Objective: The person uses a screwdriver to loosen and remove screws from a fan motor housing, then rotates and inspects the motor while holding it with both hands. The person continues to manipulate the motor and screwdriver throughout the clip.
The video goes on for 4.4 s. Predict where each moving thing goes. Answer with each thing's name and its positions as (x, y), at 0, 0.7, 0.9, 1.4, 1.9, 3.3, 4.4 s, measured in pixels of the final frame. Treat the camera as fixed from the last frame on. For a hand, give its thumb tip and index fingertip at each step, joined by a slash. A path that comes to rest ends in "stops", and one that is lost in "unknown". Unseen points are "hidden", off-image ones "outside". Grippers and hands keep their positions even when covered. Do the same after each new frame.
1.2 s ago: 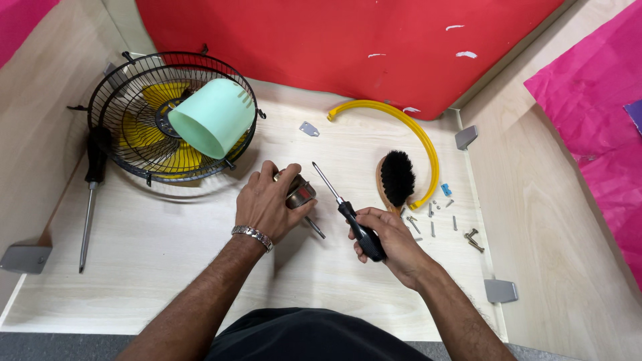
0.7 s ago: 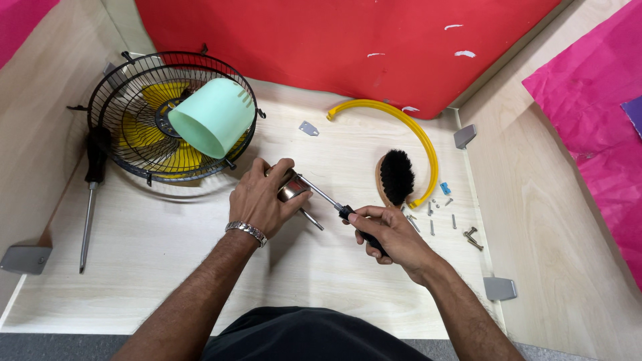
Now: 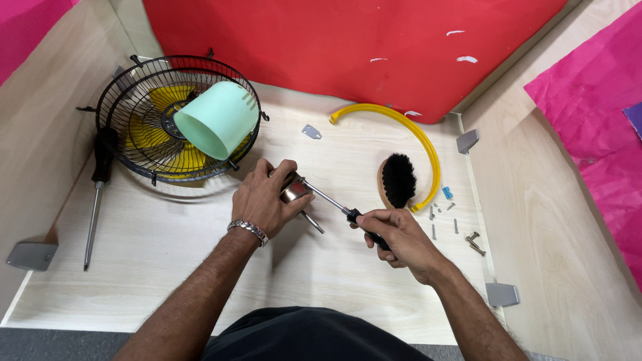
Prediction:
left hand: (311, 200)/(293, 173) (314, 201)/(287, 168) (314, 199)/(286, 168) (308, 202)/(284, 173) (284, 167)/(280, 169) (283, 166)/(280, 172) (284, 168)/(282, 174)
right hand: (360, 221)/(356, 232) (353, 229)/(350, 238) (351, 227)/(349, 238) (350, 225)/(350, 235) (354, 208)/(342, 225) (352, 216)/(355, 231) (337, 216)/(340, 222)

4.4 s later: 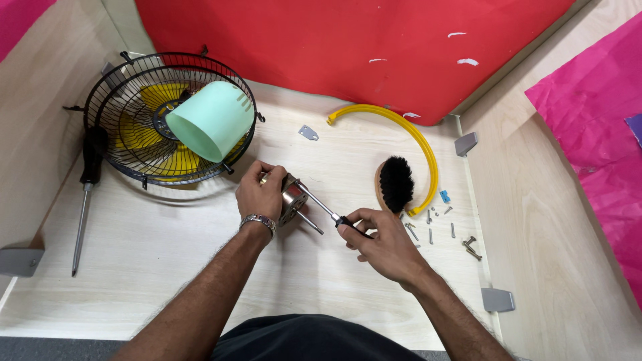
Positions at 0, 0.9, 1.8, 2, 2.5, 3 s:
black-handled screwdriver: (341, 222) (340, 219) (341, 218) (339, 219) (346, 237) (342, 244)
left hand: (281, 171)/(279, 178) (281, 169)/(279, 176) (280, 168)/(277, 175) (280, 169)/(278, 176) (295, 174)/(291, 176) (322, 172)/(309, 173)
right hand: (334, 223)/(337, 228) (338, 222)/(345, 241) (346, 229)/(351, 224) (339, 223)/(350, 226) (340, 248)/(343, 244) (338, 248)/(338, 248)

